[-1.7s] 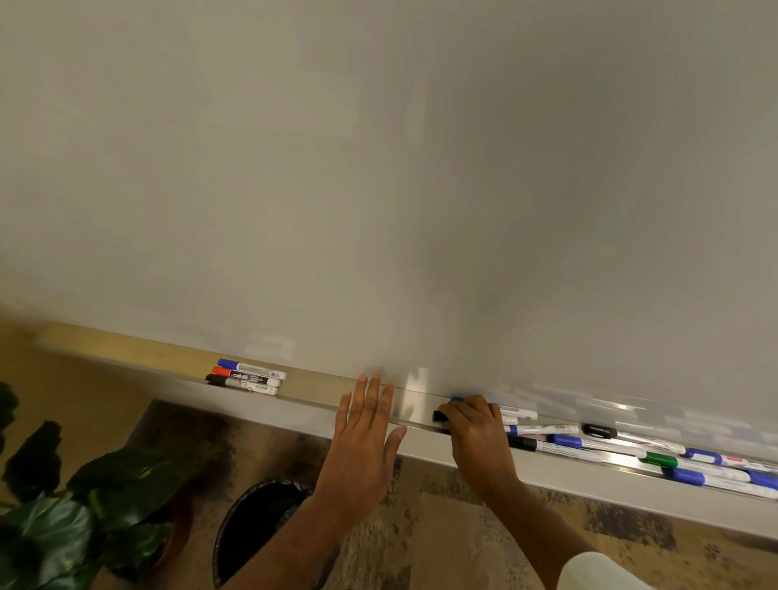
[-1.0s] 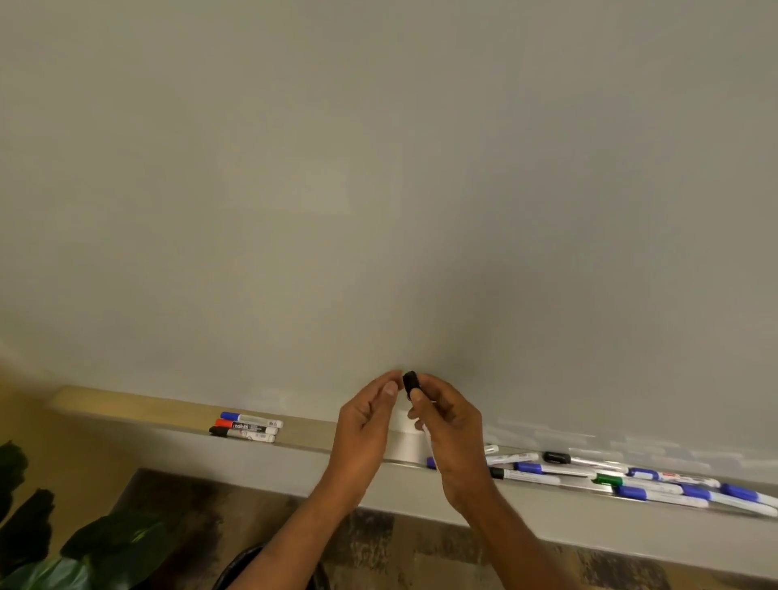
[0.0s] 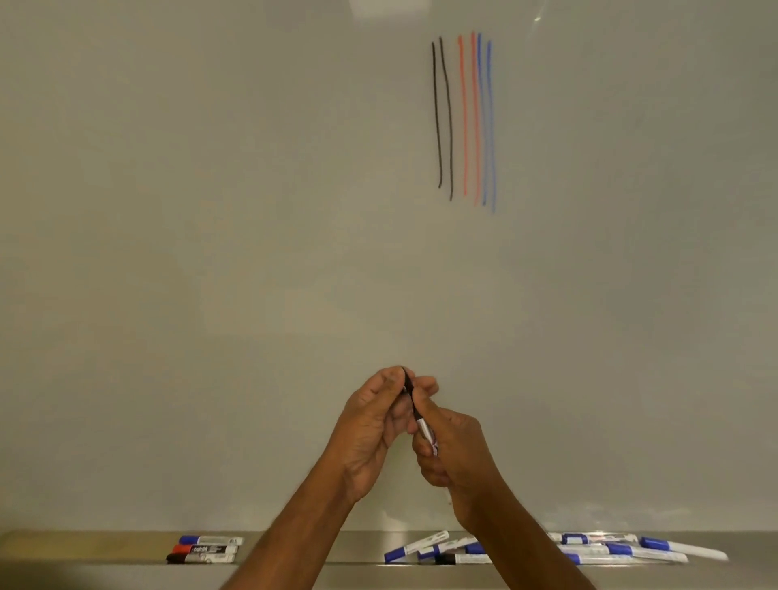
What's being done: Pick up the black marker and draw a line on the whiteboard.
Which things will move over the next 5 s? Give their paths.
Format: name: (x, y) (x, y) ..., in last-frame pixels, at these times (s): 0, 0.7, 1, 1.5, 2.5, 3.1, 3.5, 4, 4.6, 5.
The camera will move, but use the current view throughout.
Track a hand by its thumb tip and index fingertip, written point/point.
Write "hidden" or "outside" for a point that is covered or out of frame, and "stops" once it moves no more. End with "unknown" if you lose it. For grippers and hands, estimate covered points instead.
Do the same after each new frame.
black marker with red-printed label: (425, 432) (523, 313) (552, 252) (558, 177) (531, 223) (542, 145) (545, 247) (429, 321) (386, 344) (348, 387)
left hand: (399, 374)/(416, 377) (393, 265)/(393, 241) (395, 221)/(405, 209) (407, 158)/(403, 132) (406, 152)/(397, 118) (406, 152)/(398, 118) (401, 165)/(393, 133) (338, 257)/(356, 256) (344, 312)/(360, 298) (310, 362)/(326, 348)
right hand: (417, 389)/(411, 437) (496, 313)/(484, 279) (551, 226)/(512, 215) (535, 163)/(543, 152) (509, 212)/(520, 191) (524, 137)/(523, 117) (520, 239)/(521, 230) (414, 313)/(401, 297) (377, 339)/(363, 320) (339, 381)/(331, 372)

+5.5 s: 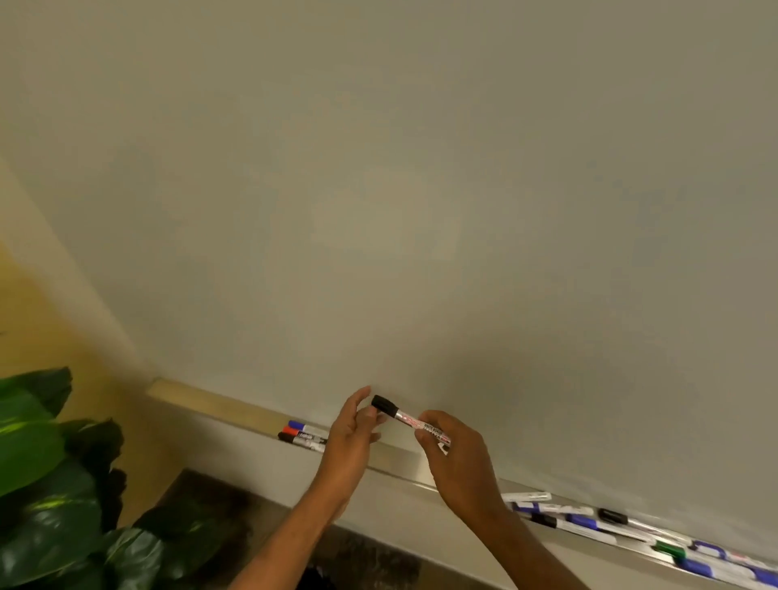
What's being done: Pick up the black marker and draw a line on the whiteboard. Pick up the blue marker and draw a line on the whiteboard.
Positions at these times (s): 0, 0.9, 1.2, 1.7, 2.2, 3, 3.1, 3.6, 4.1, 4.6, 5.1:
black marker with red-printed label: (412, 422) (368, 454) (364, 456) stops
blue marker with white barrel: (520, 496) (520, 496) (520, 496) (520, 496) (516, 502) (497, 451) (507, 443) (572, 406) (650, 401) (738, 349) outside
left hand: (371, 407)/(375, 388) (350, 482)/(352, 439) (353, 494)/(356, 451) (355, 518)/(358, 452) (403, 487)/(401, 461) (471, 441)/(464, 414) (486, 430)/(484, 407) (559, 377)/(570, 370) (657, 330)/(667, 335) (658, 225)/(659, 219) (764, 63)/outside
right hand: (419, 428)/(414, 423) (375, 456)/(373, 453) (370, 460)/(368, 456) (430, 480)/(427, 471) (497, 514)/(485, 493) (494, 446)/(494, 434) (510, 438)/(504, 425) (574, 399)/(575, 380) (685, 348)/(665, 406) outside/(770, 279) outside

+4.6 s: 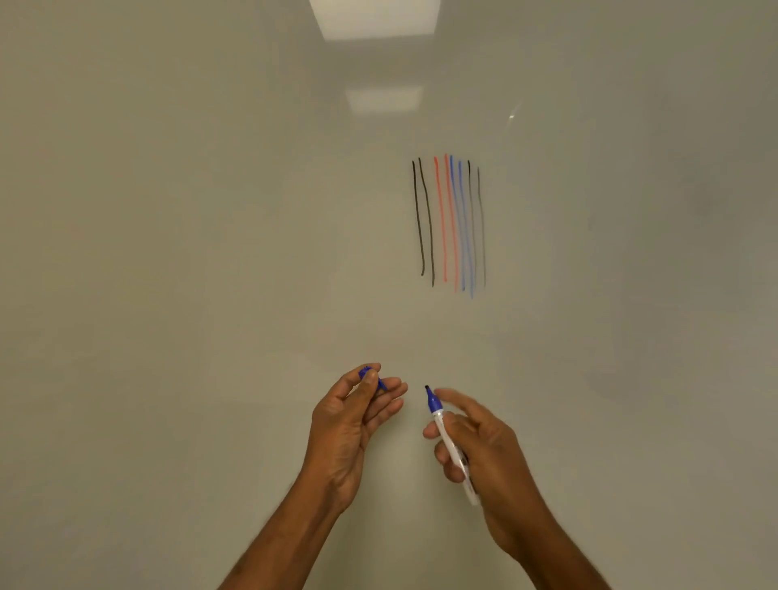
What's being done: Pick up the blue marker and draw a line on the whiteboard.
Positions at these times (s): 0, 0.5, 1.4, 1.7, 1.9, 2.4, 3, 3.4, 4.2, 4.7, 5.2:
blue marker with white barrel: (452, 446) (538, 304) (517, 212) (518, 307) (525, 257) (518, 313) (411, 394) (373, 412) (268, 544) outside outside
left hand: (372, 376)/(381, 369) (384, 292)/(376, 261) (398, 247)/(391, 216) (397, 247)/(391, 216) (397, 247)/(389, 217) (396, 252)/(391, 223) (330, 337)/(349, 330) (325, 372)/(347, 359) (220, 525)/(251, 506) outside outside
right hand: (445, 415)/(429, 401) (531, 283)/(505, 273) (502, 201)/(501, 191) (502, 294)/(505, 275) (505, 251)/(510, 229) (507, 295)/(501, 291) (399, 405)/(389, 378) (365, 410)/(348, 390) (263, 554)/(259, 548) outside outside

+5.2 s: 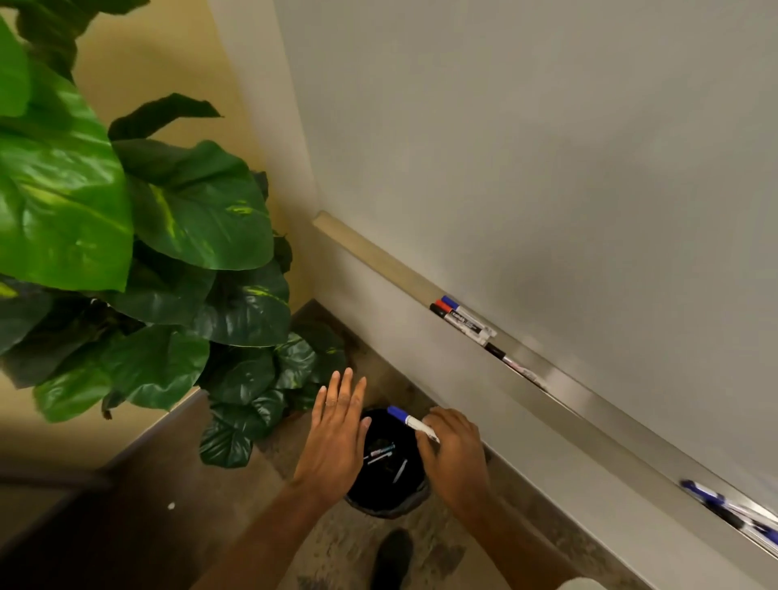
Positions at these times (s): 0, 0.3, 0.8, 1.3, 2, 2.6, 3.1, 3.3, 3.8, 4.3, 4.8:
blue marker with white barrel: (417, 426) (386, 439) hidden hidden hidden hidden hidden hidden hidden hidden hidden
blue marker with blue-and-white cap: (727, 504) (727, 504) (727, 504) (727, 504) (720, 507) (698, 499) (714, 453) (766, 446) outside outside hidden
left hand: (366, 414)/(359, 379) (360, 415)/(355, 381) (429, 416)/(421, 376) (591, 455)/(584, 402) (694, 477)/(697, 425) (698, 463)/(703, 416) (716, 428)/(726, 402) outside outside unknown
right hand: (422, 439)/(424, 426) (405, 423)/(412, 410) (484, 449)/(486, 431) (649, 506)/(659, 484) (728, 525)/(742, 503) (685, 511)/(693, 485) (741, 453)/(766, 438) outside outside unknown

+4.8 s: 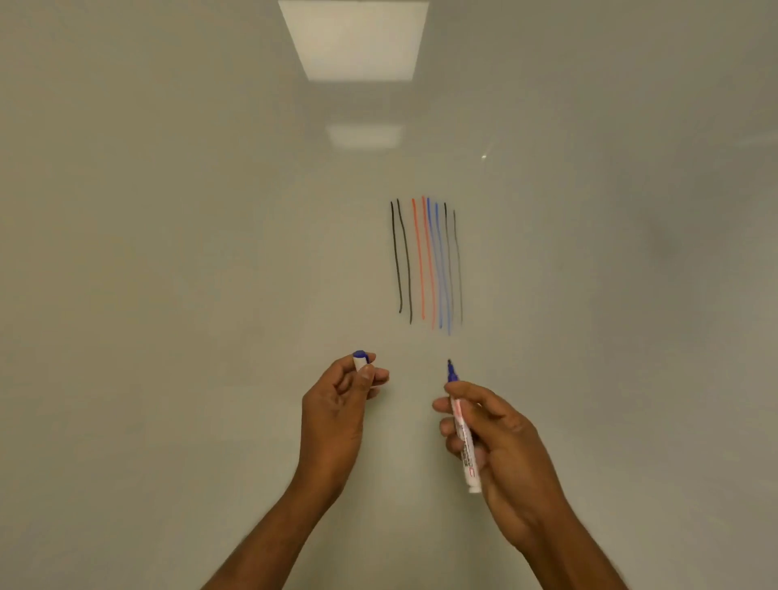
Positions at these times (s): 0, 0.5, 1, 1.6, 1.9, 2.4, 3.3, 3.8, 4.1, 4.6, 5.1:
blue marker with blue-and-white cap: (463, 428) (517, 317) (496, 245) (507, 325) (495, 253) (512, 379) (340, 449) (289, 498) (242, 582) outside outside
left hand: (365, 367)/(374, 359) (367, 291)/(368, 277) (368, 278)/(364, 253) (368, 279)/(364, 253) (367, 282)/(363, 253) (367, 300)/(367, 273) (292, 406)/(309, 388) (247, 465)/(266, 446) (190, 557)/(214, 546) outside outside
right hand: (460, 407)/(442, 391) (511, 287)/(483, 294) (477, 231)/(483, 226) (485, 312)/(489, 304) (478, 240)/(482, 228) (483, 368)/(492, 354) (332, 448)/(315, 428) (281, 497)/(264, 478) outside/(242, 586) outside outside

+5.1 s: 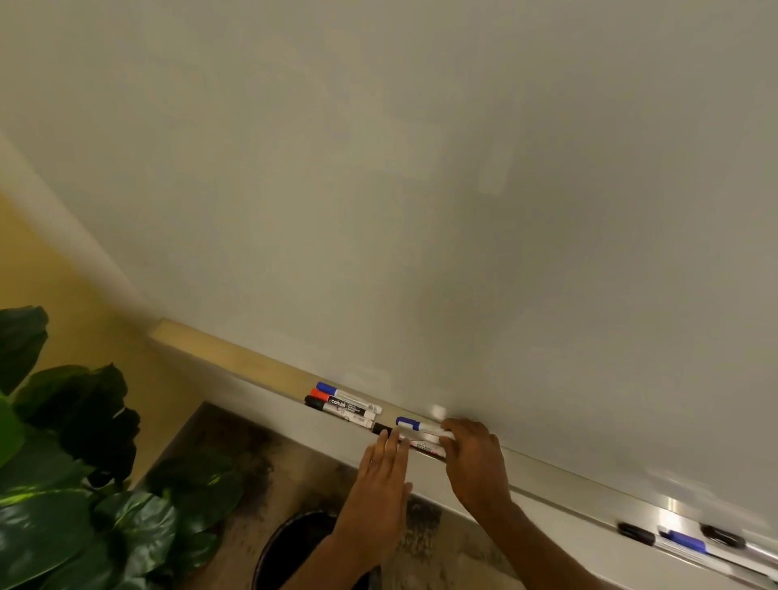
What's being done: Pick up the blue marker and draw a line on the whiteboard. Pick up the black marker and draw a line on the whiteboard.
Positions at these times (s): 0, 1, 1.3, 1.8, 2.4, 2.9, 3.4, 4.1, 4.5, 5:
blue marker with blue-and-white cap: (432, 429) (414, 431) (414, 431) (414, 431) (414, 431) (414, 431) (414, 431) hidden hidden hidden
black marker with white barrel: (672, 549) (672, 549) (672, 549) (672, 549) (677, 549) (691, 539) outside outside hidden hidden
left hand: (420, 473)/(403, 427) (428, 449)/(413, 410) (492, 483)/(462, 437) (597, 534)/(558, 479) (625, 548)/(597, 486) (642, 525)/(645, 484) outside outside unknown
right hand: (443, 438)/(439, 428) (460, 452)/(459, 442) (525, 492)/(522, 472) (673, 550)/(652, 532) (650, 576)/(646, 540) (659, 530)/(659, 509) outside outside unknown

